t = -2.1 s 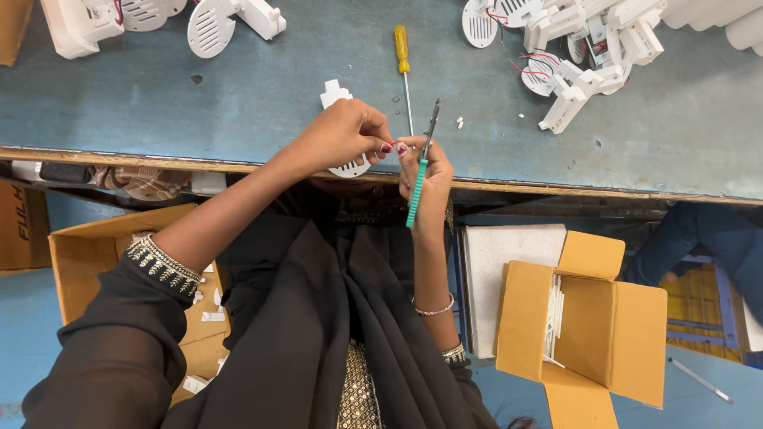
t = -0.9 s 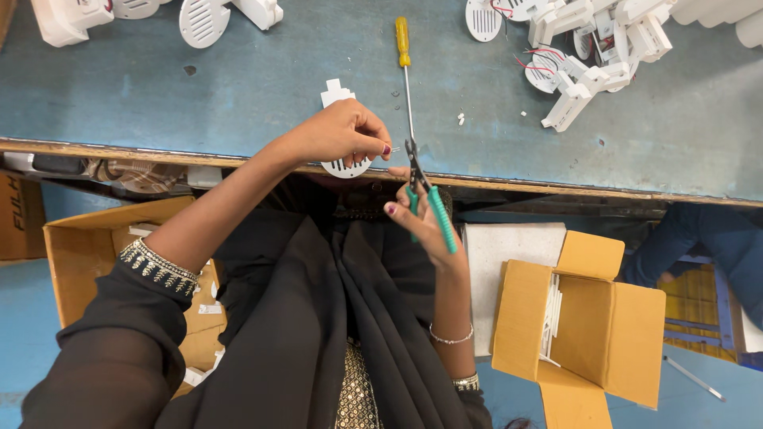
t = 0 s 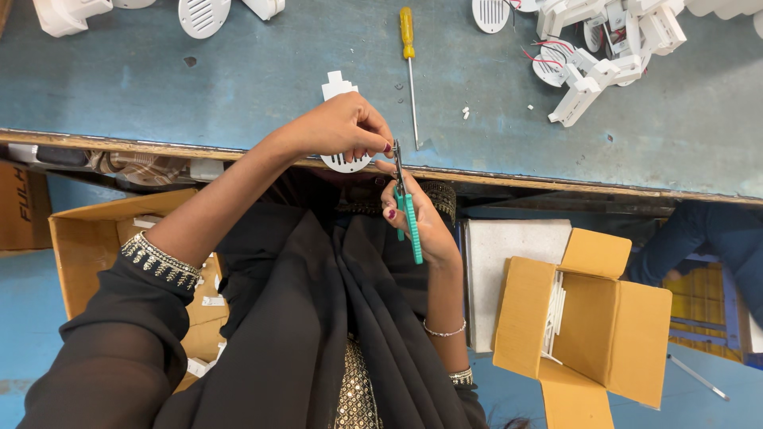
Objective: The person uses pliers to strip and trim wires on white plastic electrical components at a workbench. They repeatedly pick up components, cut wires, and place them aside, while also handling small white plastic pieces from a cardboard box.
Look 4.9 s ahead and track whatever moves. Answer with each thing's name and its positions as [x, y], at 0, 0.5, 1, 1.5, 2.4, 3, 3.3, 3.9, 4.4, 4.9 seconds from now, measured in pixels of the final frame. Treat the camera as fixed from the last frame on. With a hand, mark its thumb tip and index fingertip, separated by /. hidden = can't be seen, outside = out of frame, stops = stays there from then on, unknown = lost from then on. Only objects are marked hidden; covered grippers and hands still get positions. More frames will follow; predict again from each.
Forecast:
green-handled wire stripper pliers: [405, 203] [405, 199] [414, 199] [441, 198] [486, 211] [463, 224] [447, 203] [386, 169] [399, 129] [449, 131]
white plastic fixture with slotted disc: [342, 124] [342, 124] [340, 126] [312, 86] [243, 32] stops
white plastic fixture with slotted disc: hidden hidden hidden hidden hidden hidden [456, 76] [344, 161] [350, 116] [352, 115]
left hand: [385, 147]/[386, 154] [384, 147]/[386, 154] [385, 145]/[387, 154] [354, 87]/[359, 90] [529, 62]/[549, 37] [525, 53]/[538, 43] [491, 19]/[498, 5] [391, 128]/[397, 118] [403, 59]/[404, 55] [401, 60]/[408, 61]
right hand: [381, 214]/[379, 164] [431, 196]/[377, 164] [409, 195]/[389, 171] [451, 181]/[424, 163] [512, 195]/[487, 175] [490, 204]/[461, 188] [449, 183]/[443, 165] [376, 146]/[382, 123] [400, 112]/[399, 90] [458, 119]/[444, 94]

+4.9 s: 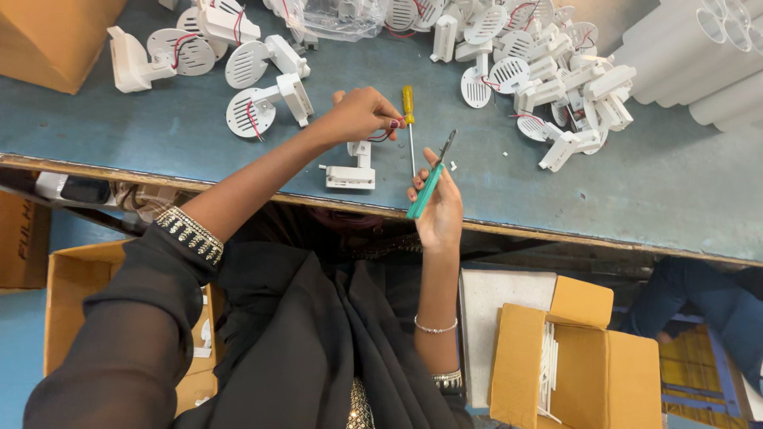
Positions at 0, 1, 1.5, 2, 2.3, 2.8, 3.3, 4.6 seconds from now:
green-handled wire stripper pliers: [432, 178] [441, 154] [446, 159] [447, 159] [449, 157] [446, 156] [429, 166] [412, 208]
white plastic fixture with slotted disc: [353, 164] [353, 168] [354, 170] [352, 170] [353, 170] [351, 170] [348, 169] [339, 171]
left hand: [394, 125]/[399, 126] [402, 140]/[399, 138] [401, 143]/[407, 145] [405, 141]/[406, 150] [403, 142]/[406, 150] [405, 141]/[410, 138] [403, 139]/[405, 139] [393, 163]/[395, 165]
right hand: [439, 168]/[427, 150] [419, 132]/[414, 137] [420, 135]/[415, 138] [420, 137]/[415, 138] [422, 136]/[417, 139] [421, 133]/[415, 137] [422, 140]/[417, 134] [391, 209]/[403, 168]

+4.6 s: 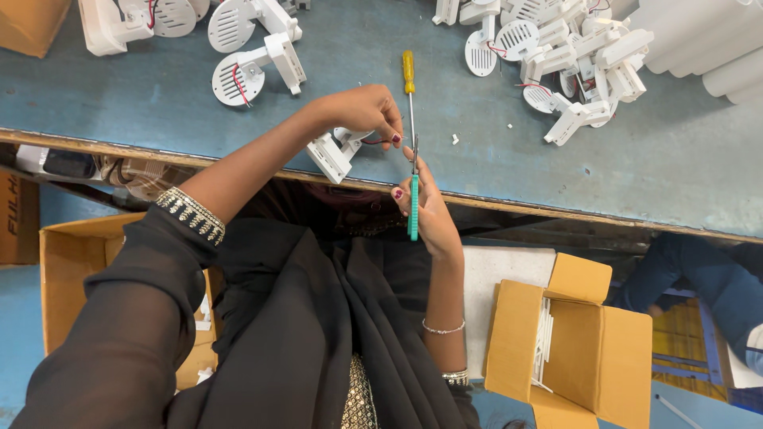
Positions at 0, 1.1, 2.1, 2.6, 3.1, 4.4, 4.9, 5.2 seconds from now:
green-handled wire stripper pliers: [414, 191] [402, 200] [438, 202] [455, 209] [457, 207] [490, 218] [488, 217] [460, 208]
white plastic fixture with slotted disc: [336, 150] [340, 165] [345, 166] [329, 95] [310, 18] stops
white plastic fixture with slotted disc: [480, 40] [480, 40] [480, 40] [480, 40] [480, 40] [485, 45] [452, 6] [365, 88]
left hand: [395, 142]/[396, 144] [391, 154]/[393, 160] [390, 143]/[393, 147] unknown
right hand: [392, 193]/[405, 148] [403, 182]/[394, 157] [444, 182]/[430, 167] [466, 189]/[447, 175] [488, 194]/[455, 177] [514, 202]/[481, 185] [511, 202]/[482, 185] [469, 197]/[454, 181]

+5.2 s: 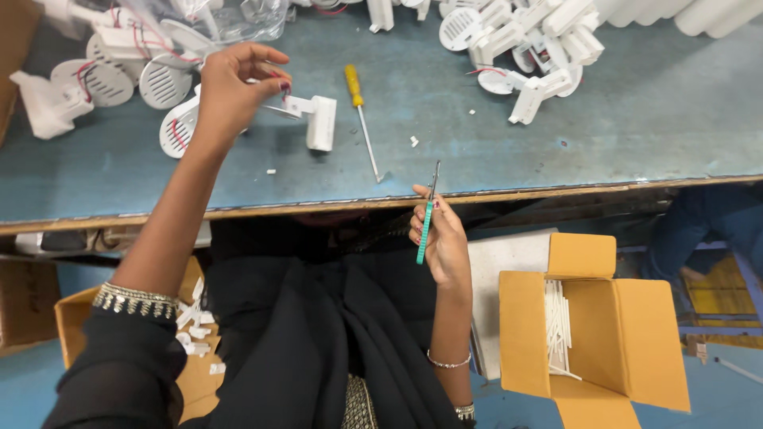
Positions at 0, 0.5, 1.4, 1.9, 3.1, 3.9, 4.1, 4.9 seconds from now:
green-handled wire stripper pliers: [427, 214] [392, 216] [367, 174] [361, 174] [363, 170] [362, 238] [359, 235] [356, 228]
white plastic fixture with slotted disc: [300, 117] [355, 179] [326, 150] [321, 170] [322, 176] [322, 185] stops
left hand: [284, 82]/[283, 58] [334, 154]/[330, 134] [320, 156]/[331, 152] [329, 171]/[326, 173] [326, 174]/[330, 189] [326, 179]/[325, 197] [325, 180]/[325, 197] [328, 181]/[333, 199]
right hand: [432, 202]/[416, 187] [396, 201]/[381, 187] [343, 174]/[343, 162] [339, 170]/[340, 172] [337, 168]/[337, 171] [339, 250]/[342, 197] [340, 243]/[342, 192] [336, 232]/[334, 189]

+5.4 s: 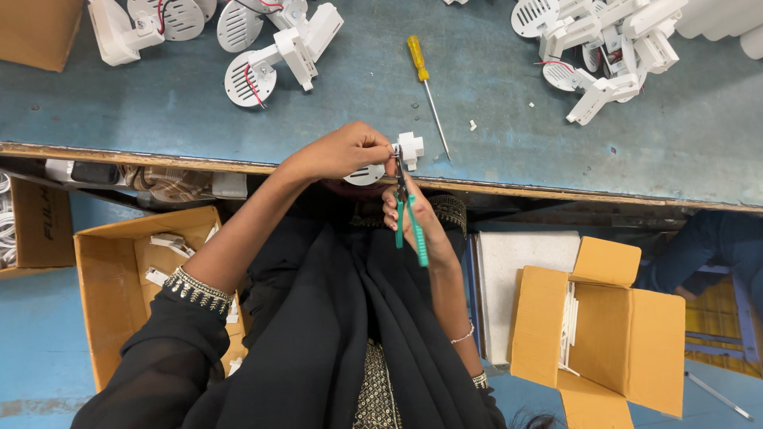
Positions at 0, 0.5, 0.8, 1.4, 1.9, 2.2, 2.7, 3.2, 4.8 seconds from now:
green-handled wire stripper pliers: [407, 206] [406, 212] [417, 206] [442, 208] [432, 206] [448, 202] [467, 202] [499, 205] [430, 195]
white plastic fixture with slotted disc: [385, 158] [386, 161] [385, 156] [302, 108] [162, 37] [180, 46] stops
white plastic fixture with slotted disc: [581, 88] [581, 88] [581, 88] [581, 88] [581, 88] [581, 88] [581, 88] [576, 92] [391, 55]
left hand: [390, 154]/[390, 173] [389, 159]/[384, 177] [388, 156]/[385, 174] [283, 48]/[301, 69] [106, 11]/[129, 10] [140, 17]/outside [499, 96]/[513, 73] [524, 78]/[521, 77] [356, 76]/[346, 81]
right hand: [421, 203]/[388, 165] [399, 206]/[382, 190] [405, 198]/[394, 188] [440, 192]/[420, 178] [445, 184]/[417, 177] [457, 198]/[438, 173] [469, 206]/[467, 161] [510, 211]/[498, 166] [428, 188]/[414, 180]

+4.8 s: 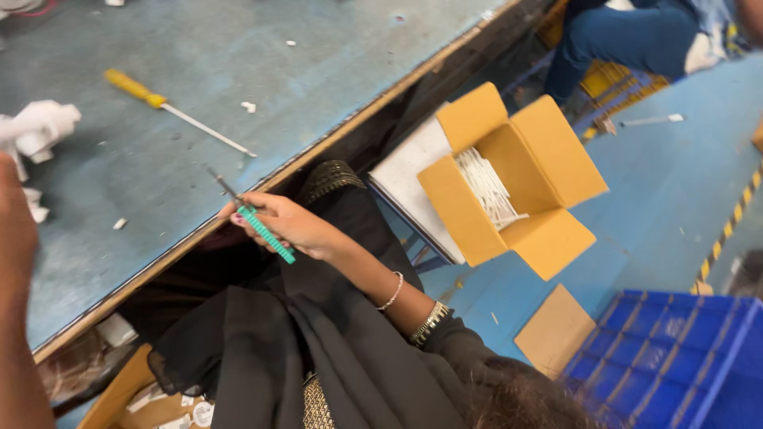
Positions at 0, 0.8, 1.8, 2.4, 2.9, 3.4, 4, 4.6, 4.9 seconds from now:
green-handled wire stripper pliers: [253, 218] [210, 217] [204, 202] [203, 203] [202, 199] [201, 199] [201, 202] [209, 207] [212, 248]
white plastic fixture with slotted disc: [36, 137] [76, 168] [82, 189] [90, 183] [91, 180] [93, 179] [91, 183] [94, 187] [94, 189]
left hand: [41, 179]/[43, 189] [170, 234]/[167, 219] [166, 210]/[165, 205] [169, 208]/[169, 204] [171, 206]/[176, 203] [171, 206]/[175, 204] [169, 202]/[175, 205] [160, 203]/[170, 200] [159, 197]/[171, 194]
right hand: [241, 217]/[226, 216] [192, 204]/[181, 208] [190, 201]/[191, 201] [196, 199]/[192, 196] [193, 194]/[194, 193] [193, 196]/[192, 194] [173, 200]/[177, 201] [190, 219]/[182, 207] [191, 276]/[175, 223]

